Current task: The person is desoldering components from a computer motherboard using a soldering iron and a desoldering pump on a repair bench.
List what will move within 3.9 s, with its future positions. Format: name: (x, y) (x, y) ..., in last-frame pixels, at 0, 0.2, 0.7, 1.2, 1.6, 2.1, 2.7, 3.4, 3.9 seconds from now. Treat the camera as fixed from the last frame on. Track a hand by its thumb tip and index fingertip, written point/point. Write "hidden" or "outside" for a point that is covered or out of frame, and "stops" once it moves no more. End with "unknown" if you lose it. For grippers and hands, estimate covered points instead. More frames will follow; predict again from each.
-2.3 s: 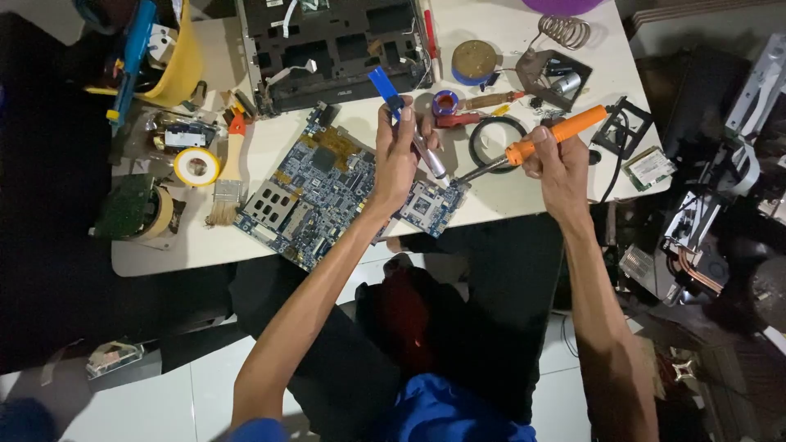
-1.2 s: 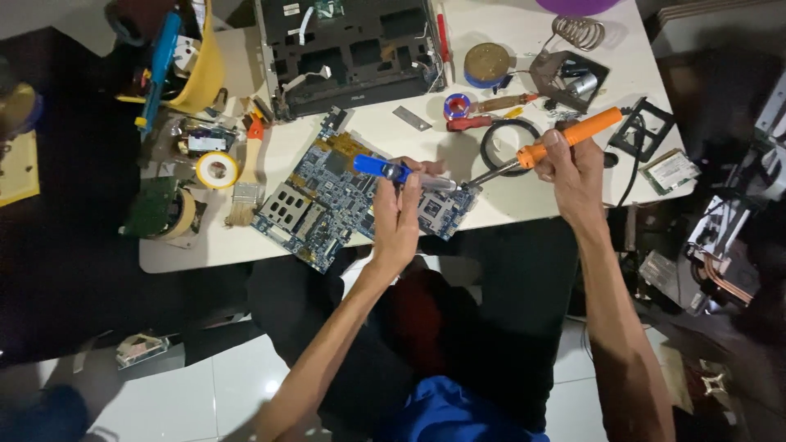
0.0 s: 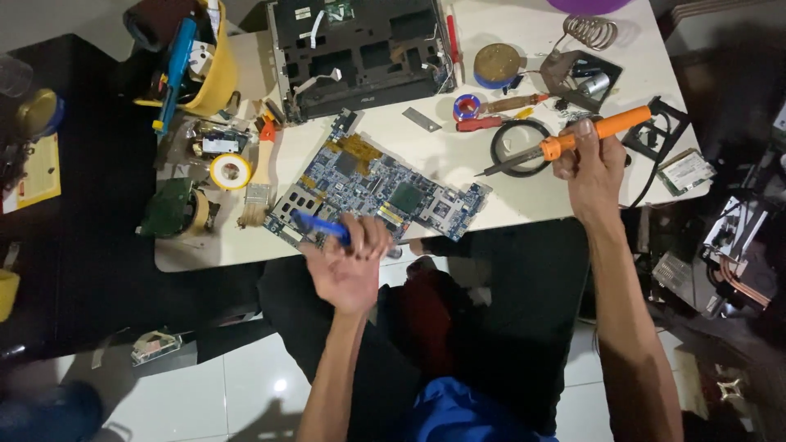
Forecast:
orange soldering iron: (565, 142) (561, 147) (559, 149) (553, 149) stops
blue and silver desoldering pump: (344, 233) (351, 260) (366, 248) (373, 151) (389, 147) (389, 149) (402, 163) (398, 195) (413, 211)
left hand: (297, 248)/(355, 248) (297, 255)/(353, 279) (343, 237)/(362, 239) (352, 140)/(364, 127) (370, 136)/(382, 123) (371, 134)/(384, 124) (411, 162)/(411, 140) (399, 195)/(405, 191) (422, 209)/(418, 205)
right hand: (586, 123)/(567, 134) (578, 124)/(558, 140) (573, 128)/(555, 144) (567, 128)/(552, 144) (564, 129)/(551, 144) (561, 132)/(549, 144) stops

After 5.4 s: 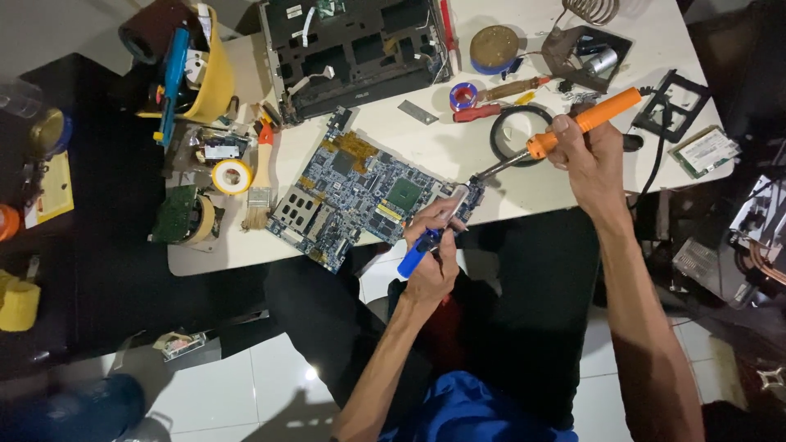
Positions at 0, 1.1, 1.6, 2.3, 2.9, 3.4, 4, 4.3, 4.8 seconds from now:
orange soldering iron: (555, 139) (553, 139) (570, 131) (567, 134) (565, 136) (561, 138) (571, 135) stops
blue and silver desoldering pump: (434, 231) (433, 223) (395, 241) (358, 273) (382, 221) (413, 186) (422, 189) stops
left hand: (445, 228)/(441, 225) (448, 213)/(445, 206) (392, 242)/(404, 228) (324, 275)/(378, 281) (398, 230)/(407, 229) (428, 228)/(433, 179) stops
right hand: (560, 118)/(550, 132) (557, 120)/(548, 132) (590, 110)/(571, 121) (584, 111)/(567, 126) (579, 110)/(561, 129) (574, 114)/(561, 134) (593, 107)/(571, 129) stops

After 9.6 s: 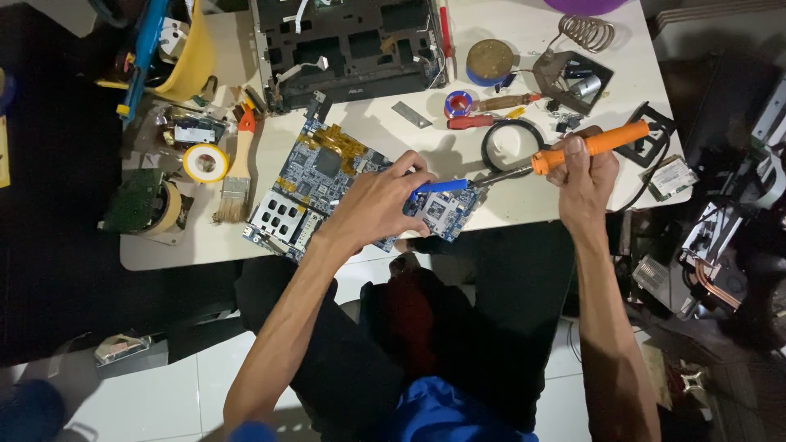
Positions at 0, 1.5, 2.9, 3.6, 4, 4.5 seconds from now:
orange soldering iron: (560, 156) (537, 230) (554, 198) stops
right hand: (580, 139)/(559, 149) (531, 229)/(538, 222) (566, 186)/(559, 195) (567, 187)/(561, 195) (572, 187)/(564, 192) (565, 186)/(560, 192)

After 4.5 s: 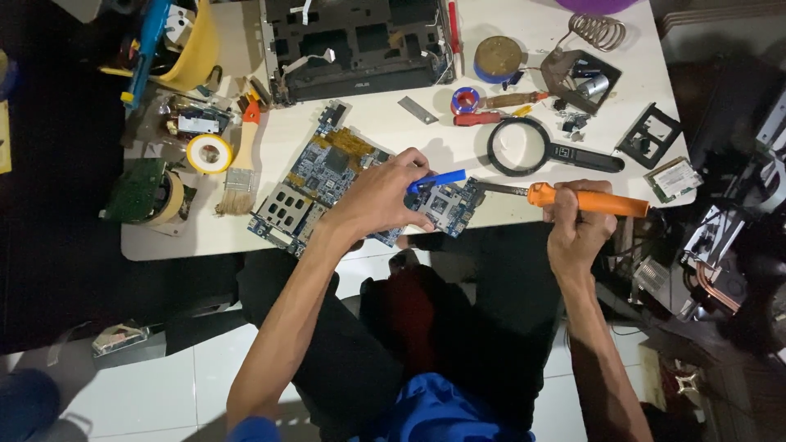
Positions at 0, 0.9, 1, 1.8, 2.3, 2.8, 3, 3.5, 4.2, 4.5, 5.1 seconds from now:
orange soldering iron: (559, 196) (555, 198) (555, 201) (554, 200) (554, 199) (554, 198) (554, 198) (555, 196) (592, 187) (593, 182) (593, 180)
blue and silver desoldering pump: (414, 185) (403, 142) (413, 134) (423, 127) (423, 128) (423, 130) (424, 132) (422, 133) (392, 116) (365, 147) (393, 169)
left hand: (428, 224)/(432, 179) (418, 140)/(430, 130) (422, 127)/(433, 99) (430, 117)/(418, 79) (432, 118)/(420, 83) (433, 121)/(429, 94) (434, 122)/(435, 102) (432, 124)/(436, 110) (390, 115)/(421, 113) (307, 113)/(365, 172) (391, 143)/(416, 151)
right hand: (571, 184)/(565, 190) (556, 184)/(558, 188) (559, 186)/(559, 189) (558, 185)/(559, 194) (559, 183)/(557, 191) (560, 183)/(559, 194) (561, 183)/(559, 193) (562, 182)/(558, 189) (615, 181)/(593, 177) (623, 179)/(601, 171) (614, 183)/(623, 172)

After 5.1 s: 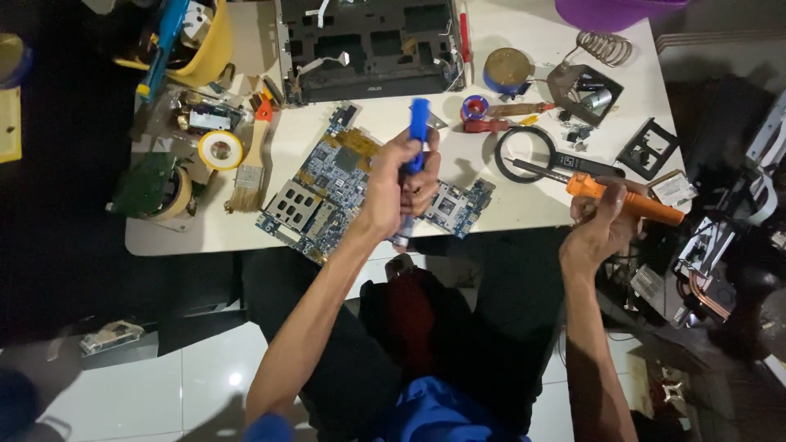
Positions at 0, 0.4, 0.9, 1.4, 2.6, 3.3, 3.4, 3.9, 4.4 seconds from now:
orange soldering iron: (597, 189) (599, 192) (604, 195) (614, 194) (608, 184) stops
blue and silver desoldering pump: (411, 172) (416, 189) (424, 189) (424, 191) (414, 191) (417, 188) stops
left hand: (411, 146)/(435, 155) (436, 238)/(432, 174) (434, 226)/(436, 182) (437, 226)/(439, 182) (441, 221)/(441, 173) (438, 224)/(445, 175) (441, 224)/(445, 176) (438, 226)/(445, 174) (434, 226)/(439, 177)
right hand: (618, 192)/(626, 183) (622, 191)/(612, 189) (625, 199)/(634, 192) (636, 197)/(640, 197) (603, 185)/(619, 173) (598, 183)/(614, 170) stops

